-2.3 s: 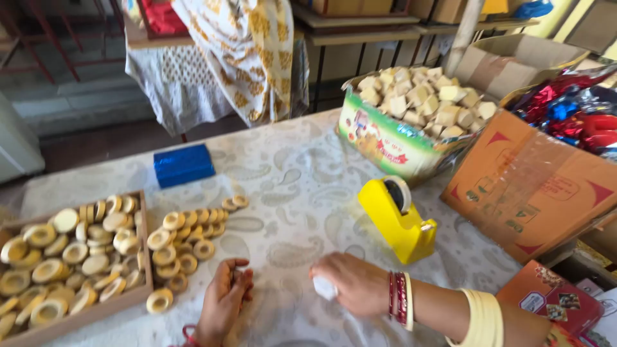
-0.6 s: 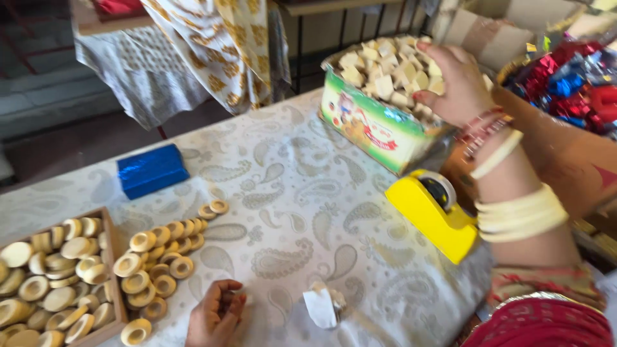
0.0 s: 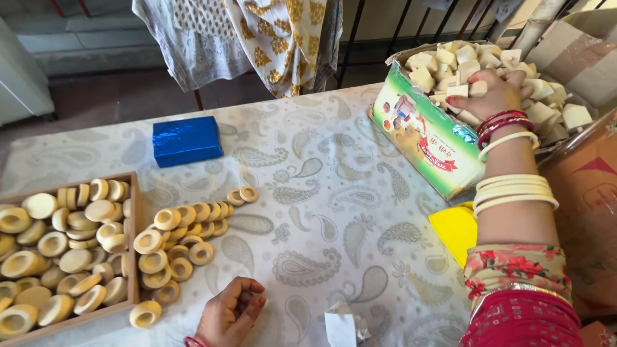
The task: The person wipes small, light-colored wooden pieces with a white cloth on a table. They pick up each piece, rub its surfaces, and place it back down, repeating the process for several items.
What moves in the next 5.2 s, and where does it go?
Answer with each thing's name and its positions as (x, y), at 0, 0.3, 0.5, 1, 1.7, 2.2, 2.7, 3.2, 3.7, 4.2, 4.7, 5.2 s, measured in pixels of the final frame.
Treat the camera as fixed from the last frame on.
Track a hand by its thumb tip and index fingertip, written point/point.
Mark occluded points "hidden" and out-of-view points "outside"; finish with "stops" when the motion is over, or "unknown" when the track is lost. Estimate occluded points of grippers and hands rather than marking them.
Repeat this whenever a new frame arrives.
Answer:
white cloth: (344, 328) (344, 328) (344, 328) (344, 328) (344, 328) (344, 328) (344, 328) (344, 328) (344, 328) (344, 328) (367, 237) (304, 144)
wooden spinning top: hidden hidden hidden (359, 248) (368, 240) (368, 240) (368, 240) (368, 240) (368, 240) (368, 240) (364, 241) (304, 138)
wooden spinning top: hidden hidden hidden hidden hidden hidden hidden hidden (400, 176) (377, 194) stops
wooden spinning top: hidden hidden hidden hidden hidden hidden hidden hidden (402, 154) (396, 189) stops
left hand: (261, 301)/(260, 292) (262, 300)/(261, 290) (260, 296)/(258, 287) (257, 292)/(254, 286) (264, 301)/(261, 295) (256, 301)/(255, 294) (260, 295)/(259, 289) (262, 295)/(259, 288) (261, 293)/(261, 284) (261, 286)/(261, 283) (263, 288)/(263, 281) (277, 161)/(296, 150)
right hand: (447, 105)/(474, 79) (450, 100)/(470, 75) (453, 96)/(461, 76) (374, 257)/(344, 235) (467, 120)/(494, 109) (419, 148)/(430, 125) (457, 109)/(468, 94) (493, 122)/(507, 120) (396, 167)/(400, 162) (381, 277)/(377, 269) (363, 250)/(355, 233) (284, 181)/(304, 128)

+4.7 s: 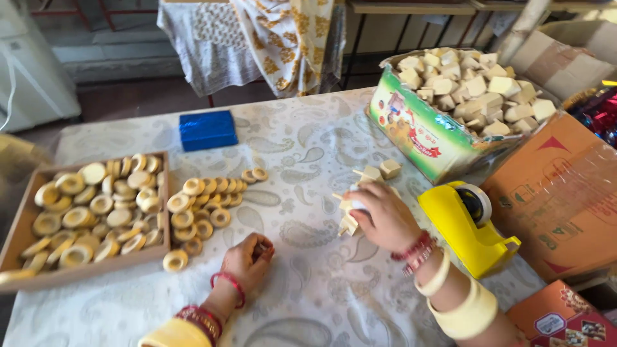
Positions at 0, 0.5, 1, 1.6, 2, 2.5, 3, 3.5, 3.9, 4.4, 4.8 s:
white cloth: (358, 205) (304, 117) (257, 156) (288, 157) (310, 158) (309, 157) (308, 156) (308, 156) (297, 156) (281, 157) (265, 158)
wooden spinning top: (357, 214) (305, 122) (267, 138) (280, 145) (312, 159) (308, 162) (304, 166) (301, 169) (257, 158) (197, 144) (260, 154)
left hand: (269, 253)/(269, 247) (284, 134)/(298, 127) (236, 139)/(252, 126) (266, 146)/(274, 142) (298, 159)/(298, 145) (295, 172)/(284, 161) (271, 152)/(263, 139) (291, 160)/(285, 159) (249, 153)/(273, 147) (137, 140)/(178, 122) (221, 147)/(248, 135)
right hand: (353, 211)/(347, 196) (291, 139)/(306, 100) (259, 161)/(251, 158) (275, 152)/(259, 125) (316, 136)/(294, 137) (292, 148)/(280, 167) (281, 148)/(274, 152) (315, 126)/(303, 147) (256, 160)/(244, 147) (243, 194)/(219, 187) (245, 177)/(249, 134)

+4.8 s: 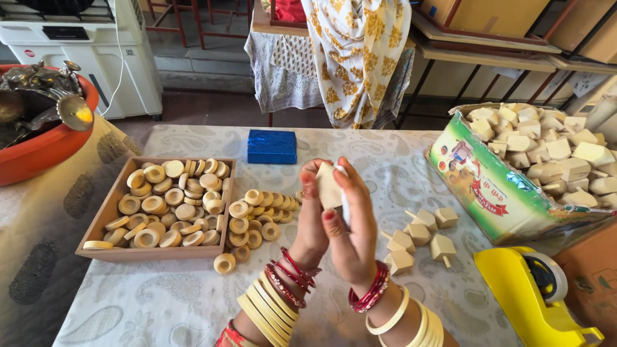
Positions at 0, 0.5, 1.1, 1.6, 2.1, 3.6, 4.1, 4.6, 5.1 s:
white cloth: (344, 196) (339, 190) (342, 183) hidden hidden (361, 187) (380, 174) stops
wooden spinning top: (329, 186) (329, 181) (346, 211) hidden hidden (340, 185) (355, 183) (366, 182) (347, 175)
left hand: (301, 177)/(327, 170) (321, 183)/(327, 176) (339, 210)/(339, 191) (333, 192)/(340, 190) (337, 179)/(336, 188) (319, 173)/(332, 177) (339, 179)/(334, 167) (369, 199)/(352, 165) (344, 182)/(334, 159)
right hand: (329, 212)/(337, 173) (340, 207)/(347, 168) (356, 179)/(340, 194) (364, 181)/(348, 180) (358, 178)/(353, 163) (361, 193)/(368, 178) (384, 179)/(381, 168) (392, 171)/(385, 166) (387, 177)/(380, 170)

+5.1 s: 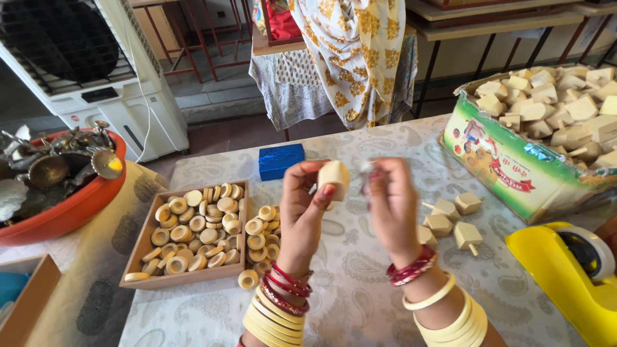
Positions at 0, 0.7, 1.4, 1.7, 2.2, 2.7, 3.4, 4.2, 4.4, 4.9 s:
white cloth: (366, 169) (383, 194) (332, 201) (332, 187) (348, 190) (354, 194) (347, 199) (382, 200) (342, 201) (345, 200)
wooden spinning top: (334, 179) (356, 185) (324, 175) (337, 192) (332, 198) (325, 197) (326, 197) (333, 196) (336, 202) (329, 199)
left hand: (331, 187)/(320, 167) (359, 201)/(343, 161) (311, 178)/(311, 160) (315, 182)/(336, 169) (316, 182)/(332, 177) (307, 179)/(333, 177) (288, 174)/(333, 172) (314, 180)/(332, 172) (313, 181)/(341, 175) (308, 179)/(337, 171)
right hand: (372, 175)/(367, 169) (390, 167)/(371, 168) (340, 214)/(329, 206) (345, 191)/(342, 183) (343, 196)/(343, 185) (350, 192)/(350, 183) (338, 197)/(339, 188) (388, 195)/(394, 180) (344, 202)/(341, 193) (336, 203)/(336, 194)

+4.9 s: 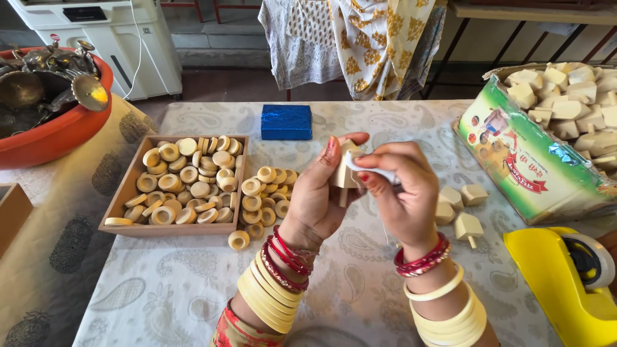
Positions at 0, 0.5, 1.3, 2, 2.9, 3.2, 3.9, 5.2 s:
white cloth: (371, 170) (368, 162) (366, 160) (344, 162) (355, 167) (354, 163) (354, 151) (361, 154)
wooden spinning top: (347, 167) (348, 180) (343, 161) (329, 160) (334, 157) (340, 167) (342, 164) (347, 174)
left hand: (328, 140)/(361, 137) (332, 143)/(364, 145) (321, 138)/(348, 128) (305, 135)/(336, 134) (310, 132)/(339, 128) (316, 136)/(347, 139) (327, 141)/(351, 135) (331, 141)/(356, 150)
right hand: (361, 171)/(362, 161) (362, 165)/(363, 154) (359, 163)/(360, 154) (348, 182)/(339, 170) (363, 179)/(353, 173) (362, 170)/(355, 159) (360, 166)/(352, 157) (369, 165)/(363, 156)

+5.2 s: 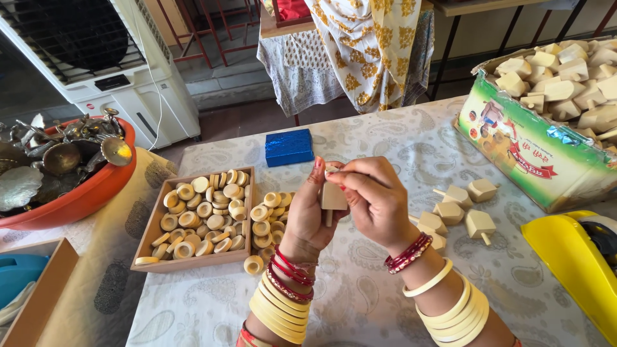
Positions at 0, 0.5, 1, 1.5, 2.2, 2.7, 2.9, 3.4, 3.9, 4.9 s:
white cloth: (334, 173) (352, 201) (309, 211) (306, 197) (338, 198) (352, 196) (358, 190) (372, 198) (610, 175) (591, 172)
wooden spinning top: (334, 192) (324, 187) (307, 178) (307, 177) (311, 175) (324, 175) (327, 174) (336, 181) (364, 202) (355, 206)
left hand: (313, 164)/(338, 168) (313, 165)/(331, 161) (277, 160)/(305, 157) (276, 161)/(291, 157) (283, 165)/(293, 161) (316, 172)/(316, 161) (332, 182)/(318, 150) (345, 192)/(343, 191) (371, 211)/(355, 204) (360, 214)/(352, 198)
right hand: (344, 181)/(335, 174) (350, 194)/(339, 195) (328, 208)/(316, 209) (322, 205)/(306, 208) (334, 179)/(338, 175) (344, 172)/(345, 166) (348, 169)/(349, 162) (354, 173)/(349, 170) outside (613, 154)/(615, 143)

